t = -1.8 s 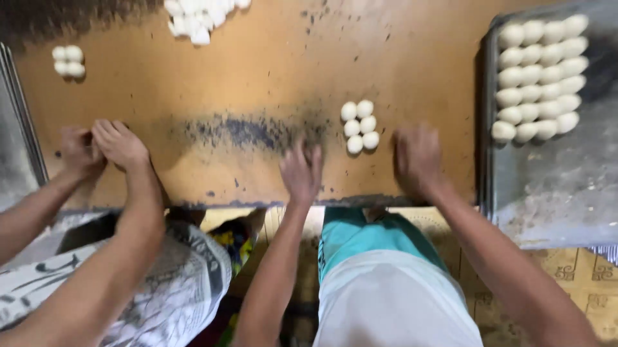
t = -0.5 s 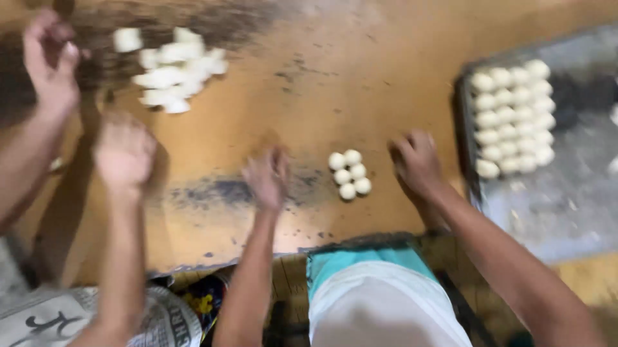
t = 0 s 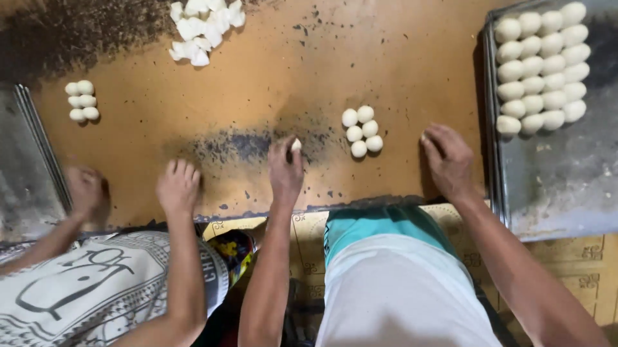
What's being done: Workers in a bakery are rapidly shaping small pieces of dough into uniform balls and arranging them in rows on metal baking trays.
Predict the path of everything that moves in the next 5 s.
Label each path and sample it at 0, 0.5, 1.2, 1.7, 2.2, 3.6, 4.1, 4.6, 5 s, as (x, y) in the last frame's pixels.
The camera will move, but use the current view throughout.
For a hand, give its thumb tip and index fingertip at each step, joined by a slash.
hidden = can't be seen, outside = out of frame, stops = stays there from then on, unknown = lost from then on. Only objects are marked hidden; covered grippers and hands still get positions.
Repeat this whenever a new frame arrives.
dough ball: (295, 146) (358, 161) stops
dough ball: (424, 139) (373, 154) stops
dough ball: hidden hidden hidden hidden hidden hidden hidden (333, 181) (362, 174)
dough ball: hidden hidden hidden hidden hidden hidden hidden (407, 173) (376, 167)
left hand: (304, 153)/(304, 140) (295, 140)/(294, 135) (332, 175)/(330, 161) (314, 146)/(297, 130) (316, 143)/(296, 133) (306, 67)/(287, 56) (308, 58)/(296, 54) (322, 171)/(326, 165) (339, 165)/(318, 147)
right hand: (423, 141)/(422, 132) (396, 150)/(403, 134) (329, 169)/(335, 166) (397, 141)/(398, 136) (395, 138)/(396, 142) (399, 63)/(397, 62) (390, 58)/(387, 55) (406, 174)/(407, 159) (394, 159)/(401, 144)

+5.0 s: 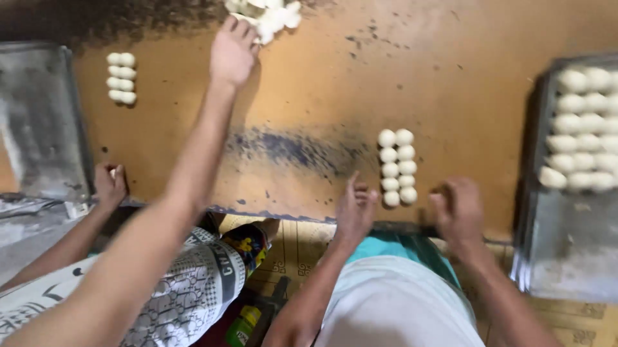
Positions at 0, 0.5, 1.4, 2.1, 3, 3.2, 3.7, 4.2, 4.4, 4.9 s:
double row of dough balls: (398, 167) (398, 167) (398, 167) (398, 167) (398, 167) (398, 167) (398, 167) (397, 171) (396, 165) (430, 172)
dough ball: (390, 184) (390, 184) (390, 184) (390, 184) (390, 184) (390, 184) (390, 184) (392, 185) (390, 178) (429, 174)
dough ball: (407, 181) (407, 181) (407, 181) (407, 181) (407, 181) (407, 181) (407, 181) (407, 181) (407, 174) (446, 180)
dough ball: (391, 199) (391, 199) (391, 199) (391, 199) (391, 199) (391, 199) (391, 199) (393, 198) (392, 189) (431, 186)
dough ball: hidden hidden hidden hidden hidden hidden (349, 190) (398, 212) (396, 200) (457, 213)
dough ball: hidden hidden hidden hidden hidden hidden (453, 202) (411, 210) (406, 198) (469, 212)
left hand: (377, 191)/(357, 168) (278, 26)/outside (348, 173)/(334, 154) (348, 134)/(330, 120) (353, 112)/(338, 99) (351, 96)/(341, 89) (353, 187)/(352, 180) (401, 206)/(369, 174) (402, 189)/(368, 145) (465, 199)/(448, 147)
right hand: (432, 194)/(442, 181) (449, 130)/(462, 109) (441, 173)/(445, 168) (455, 142)/(453, 145) (447, 119)/(448, 124) (451, 100)/(452, 102) (453, 203)/(454, 194) (413, 200)/(434, 165) (407, 163)/(412, 140) (461, 192)/(462, 143)

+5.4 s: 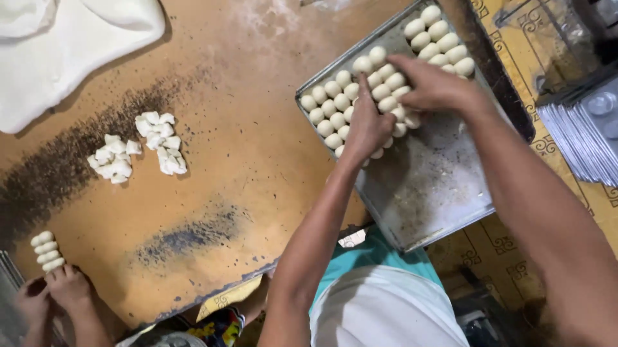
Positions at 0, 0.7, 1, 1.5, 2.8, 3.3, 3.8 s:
left hand: (389, 115)/(359, 72) (236, 170)/(233, 166) (155, 163)/(134, 155) (189, 195)/(184, 186) (219, 217)/(207, 210) (225, 209)/(215, 202) (213, 197)/(211, 190)
right hand: (404, 103)/(386, 56) (316, 146)/(318, 130) (254, 181)/(244, 161) (233, 196)/(228, 173) (281, 186)/(277, 187) (278, 182)/(275, 183) (275, 170)/(282, 175)

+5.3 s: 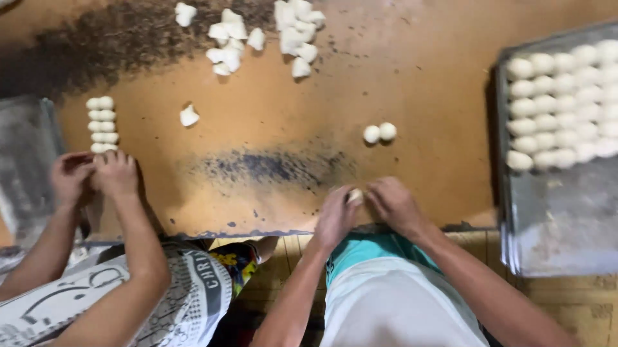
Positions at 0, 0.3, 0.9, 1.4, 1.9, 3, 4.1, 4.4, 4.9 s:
dough ball: (354, 197) hidden hidden hidden hidden (377, 151) stops
left hand: (354, 204)/(351, 191) (328, 181)/(324, 163) (350, 168)/(332, 153) (343, 160)/(334, 148) (334, 123)/(328, 115) (308, 59)/(306, 46) (337, 164)/(325, 149) (339, 161)/(329, 148) (344, 125)/(332, 120)
right hand: (369, 196)/(369, 187) (430, 188)/(433, 182) (423, 174)/(424, 170) (453, 157)/(454, 163) (428, 116)/(427, 120) (411, 151)/(415, 133) (426, 172)/(424, 168) (437, 165)/(435, 167) (424, 130)/(423, 129)

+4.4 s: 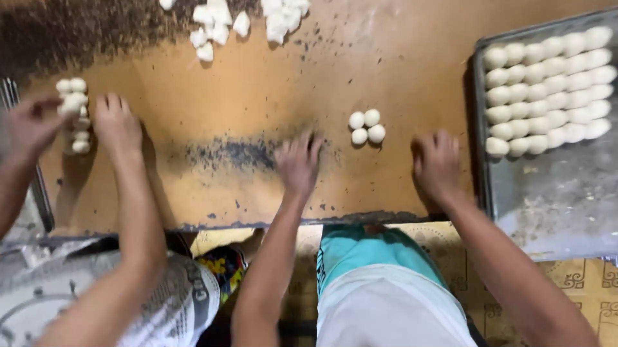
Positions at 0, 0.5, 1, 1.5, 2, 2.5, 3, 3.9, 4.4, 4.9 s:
dough ball: hidden hidden (353, 162) (362, 152) stops
dough ball: hidden hidden (387, 160) (378, 149) stops
dough ball: hidden hidden hidden hidden (338, 200) hidden hidden hidden hidden (363, 166)
dough ball: hidden hidden hidden hidden (363, 188) hidden hidden hidden hidden (380, 163)
left hand: (322, 143)/(312, 130) (327, 107)/(315, 102) (359, 160)/(346, 140) (287, 28)/(264, 5) (345, 202)/(336, 192) (336, 182)/(321, 166) (311, 166)/(305, 156) (310, 115)/(300, 102) (328, 102)/(319, 98) (378, 173)/(357, 150)
right hand: (418, 148)/(417, 150) (407, 115)/(405, 112) (390, 158)/(391, 146) (403, 145)/(409, 127) (368, 186)/(368, 181) (393, 192)/(393, 181) (426, 176)/(422, 173) (416, 127)/(412, 120) (407, 113)/(405, 114) (384, 168)/(387, 155)

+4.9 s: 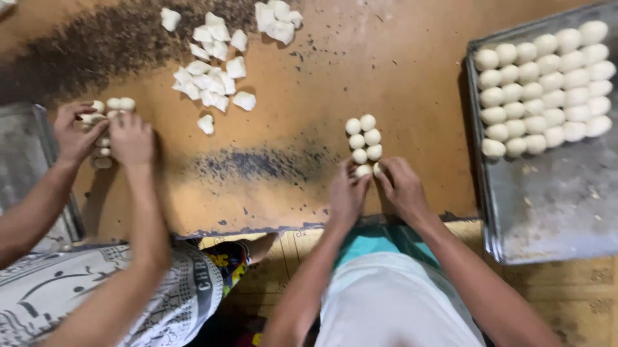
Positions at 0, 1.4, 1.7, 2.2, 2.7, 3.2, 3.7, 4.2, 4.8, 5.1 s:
dough ball: hidden (305, 221) hidden hidden hidden hidden hidden (369, 186) stops
dough ball: hidden (416, 218) hidden hidden hidden hidden hidden (384, 183) stops
cut dough piece: hidden hidden hidden hidden hidden hidden hidden hidden (268, 38) (263, 59)
left hand: (373, 180)/(353, 159) (312, 202)/(310, 183) (330, 181)/(315, 165) (327, 181)/(317, 167) (320, 145)/(311, 135) (331, 124)/(320, 114) (326, 147)/(327, 140) (366, 182)/(350, 162) (271, 29)/(256, 16) (272, 62)/(257, 57)
right hand: (381, 174)/(382, 162) (411, 214)/(417, 211) (397, 181)/(395, 168) (414, 180)/(411, 177) (423, 146)/(420, 141) (409, 120)/(406, 119) (410, 144)/(408, 142) (384, 183)/(392, 169) (411, 144)/(416, 127) (415, 141)/(423, 125)

